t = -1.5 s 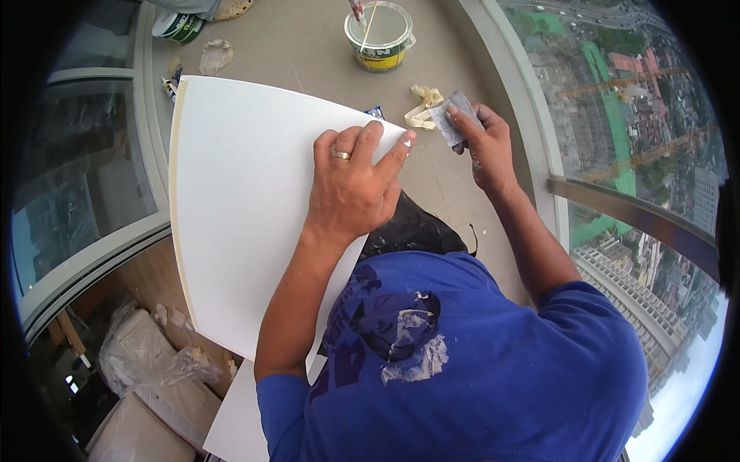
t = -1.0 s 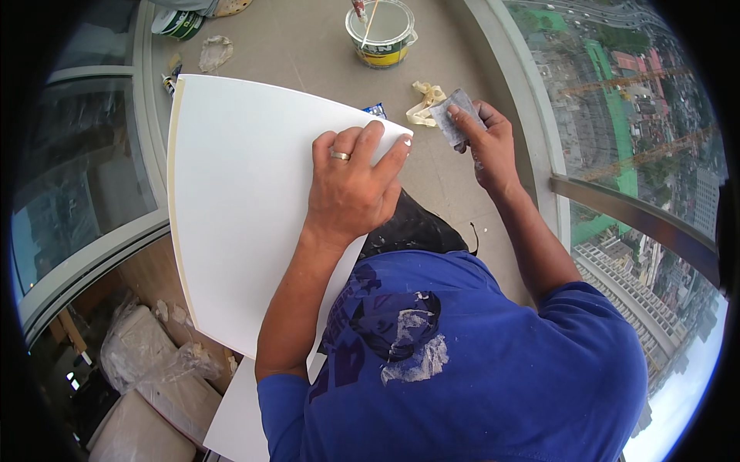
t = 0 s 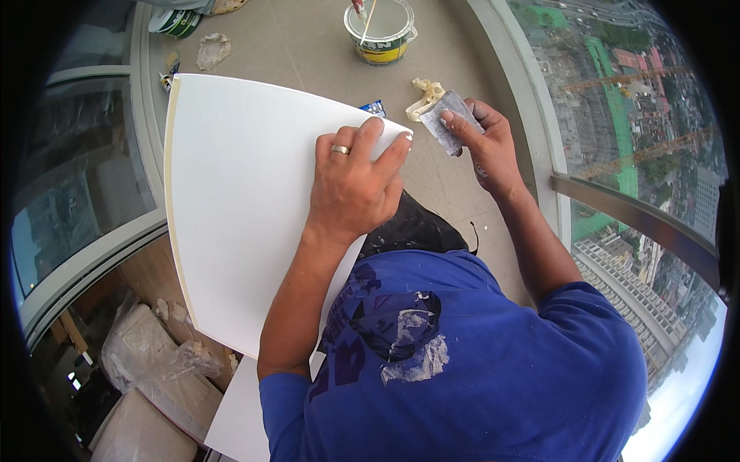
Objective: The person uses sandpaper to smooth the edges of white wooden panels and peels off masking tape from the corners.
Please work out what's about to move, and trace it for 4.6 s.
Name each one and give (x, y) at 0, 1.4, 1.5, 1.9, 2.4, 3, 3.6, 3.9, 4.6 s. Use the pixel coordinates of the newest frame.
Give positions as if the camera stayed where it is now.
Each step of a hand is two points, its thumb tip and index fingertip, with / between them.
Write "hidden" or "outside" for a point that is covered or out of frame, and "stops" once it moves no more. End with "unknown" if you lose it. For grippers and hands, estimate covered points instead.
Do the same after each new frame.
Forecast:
gray sandpaper piece: (450, 122) (429, 125) (418, 116) (472, 114) (446, 142) (420, 162) (428, 153) (422, 171) (430, 160)
left hand: (389, 167)/(403, 137) (383, 177)/(382, 166) (385, 175)/(384, 165) (384, 177)/(381, 166) (380, 171)/(378, 162) (383, 173)/(388, 151) (383, 175)/(397, 140) stops
right hand: (443, 115)/(445, 123) (421, 131)/(444, 128) (409, 122)/(432, 118) (466, 122)/(480, 118) (440, 146)/(439, 136) (417, 142)/(418, 159) (425, 129)/(420, 155) (423, 136)/(422, 159) (429, 134)/(427, 155)

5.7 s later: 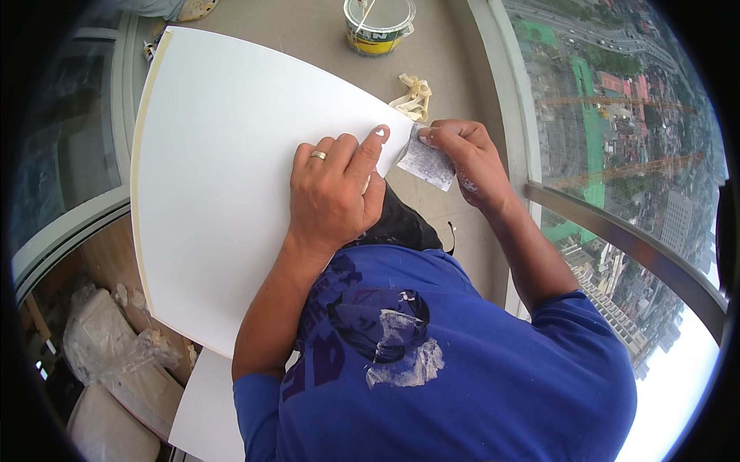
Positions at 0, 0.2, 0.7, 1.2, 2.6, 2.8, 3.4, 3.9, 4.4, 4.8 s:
gray sandpaper piece: (427, 158) (424, 154) (417, 147) (440, 156) (408, 94) (308, 39) (395, 91) (348, 65) (334, 52) (352, 62)
white wooden panel with taped edge: (246, 176) (246, 175) (245, 175) (244, 174) (246, 175) (243, 174) (233, 183) (232, 181) (231, 173) (233, 173)
small wad of masking tape: hidden hidden hidden hidden (366, 174) (366, 171) (371, 177) (374, 178) (382, 178) (385, 181)
left hand: (362, 164)/(381, 127) (363, 162)/(381, 125) (363, 160)/(383, 124) (360, 161)/(380, 124) (375, 159)/(375, 138) (373, 156)/(373, 137) (376, 162)/(376, 140) (378, 164)/(379, 142) (384, 166)/(387, 144) (386, 168)/(390, 146)
right hand: (423, 128)/(423, 151) (420, 127)/(419, 149) (416, 124)/(414, 144) (436, 127)/(434, 150) (380, 84)/(399, 86) (287, 38)/(305, 36) (366, 79)/(388, 83) (324, 46)/(339, 56) (321, 34)/(334, 47) (337, 41)/(352, 56)

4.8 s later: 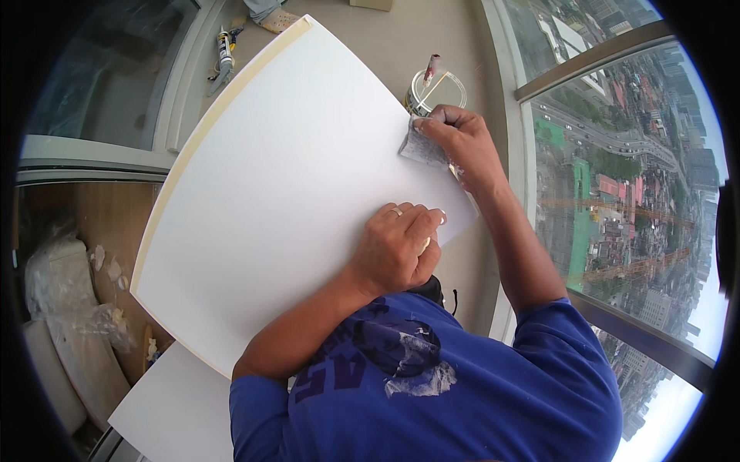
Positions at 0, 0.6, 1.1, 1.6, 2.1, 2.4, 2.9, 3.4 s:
gray sandpaper piece: (423, 142) (390, 96) (417, 124) (401, 96) (433, 152) (386, 77) (366, 70) (371, 64)
right hand: (419, 122)/(424, 137) (385, 80)/(396, 95) (410, 103)/(416, 117) (398, 80)/(402, 93) (424, 130)/(434, 145) (378, 59)/(388, 74) (356, 47)/(371, 64) (363, 46)/(374, 65)

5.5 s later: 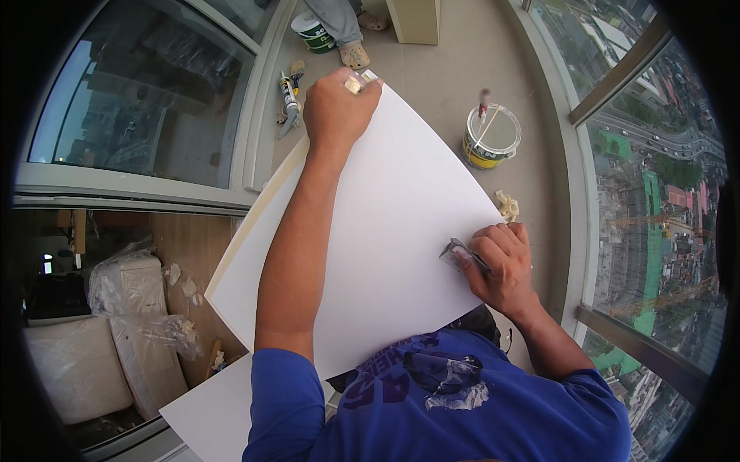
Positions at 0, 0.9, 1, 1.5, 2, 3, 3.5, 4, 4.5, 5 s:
small wad of masking tape: (353, 84) (357, 84) (358, 85) (357, 81) (359, 80) (370, 91) (366, 87) (367, 86) (366, 85) (380, 94)
left hand: (379, 85)/(360, 91) (383, 86)/(364, 91) (383, 87)/(364, 91) (383, 85)/(362, 89) (385, 84)/(364, 87) (399, 95)/(375, 99) (390, 90)/(370, 95) (390, 89)/(371, 95) (389, 88)/(370, 95) (405, 97)/(382, 103)

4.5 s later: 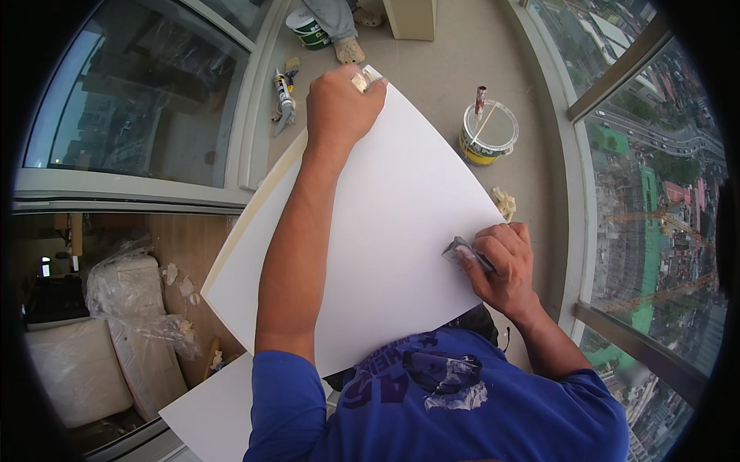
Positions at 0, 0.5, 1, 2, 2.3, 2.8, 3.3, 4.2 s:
gray sandpaper piece: (466, 255) (466, 253) (467, 253) (467, 253) (467, 252) (467, 252) (467, 253) (496, 205)
small wad of masking tape: (360, 82) (375, 91) (390, 118) (376, 91) (382, 95) (397, 107) (405, 117) (440, 279)
left hand: (384, 85)/(364, 92) (400, 94)/(376, 101) (416, 122)/(393, 125) (400, 94)/(380, 98) (404, 98)/(383, 102) (419, 113)/(398, 112) (426, 123)/(405, 120) (446, 264)/(450, 259)
right hand: (467, 256)/(477, 254) (467, 255)/(478, 252) (467, 253)/(478, 251) (467, 254)/(478, 251) (467, 254)/(478, 251) (468, 254)/(479, 252) (468, 255)/(478, 252) (481, 206)/(494, 181)

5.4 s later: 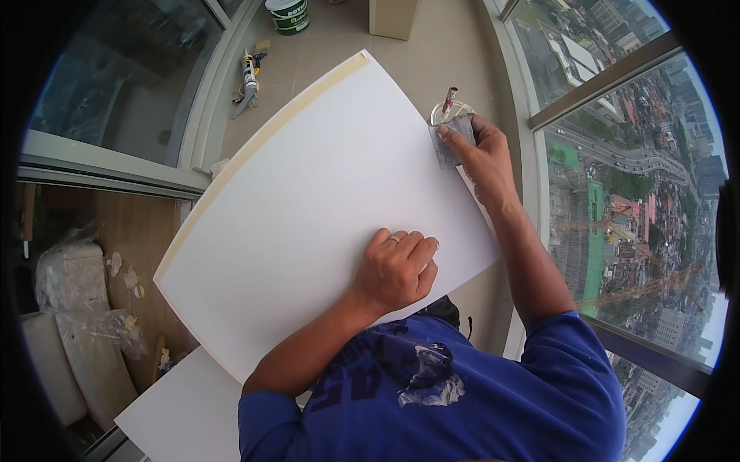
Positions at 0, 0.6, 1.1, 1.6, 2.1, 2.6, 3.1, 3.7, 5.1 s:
gray sandpaper piece: (453, 140) (450, 139) (451, 126) (455, 133) (449, 122) (449, 121) (454, 129) (443, 114) (413, 73)
right hand: (439, 133)/(445, 138) (439, 136)/(448, 140) (440, 122)/(447, 122) (440, 132)/(445, 130) (436, 119)/(439, 114) (436, 117)/(437, 114) (440, 123)/(442, 122) (433, 115)/(434, 111) (399, 69)/(401, 69)

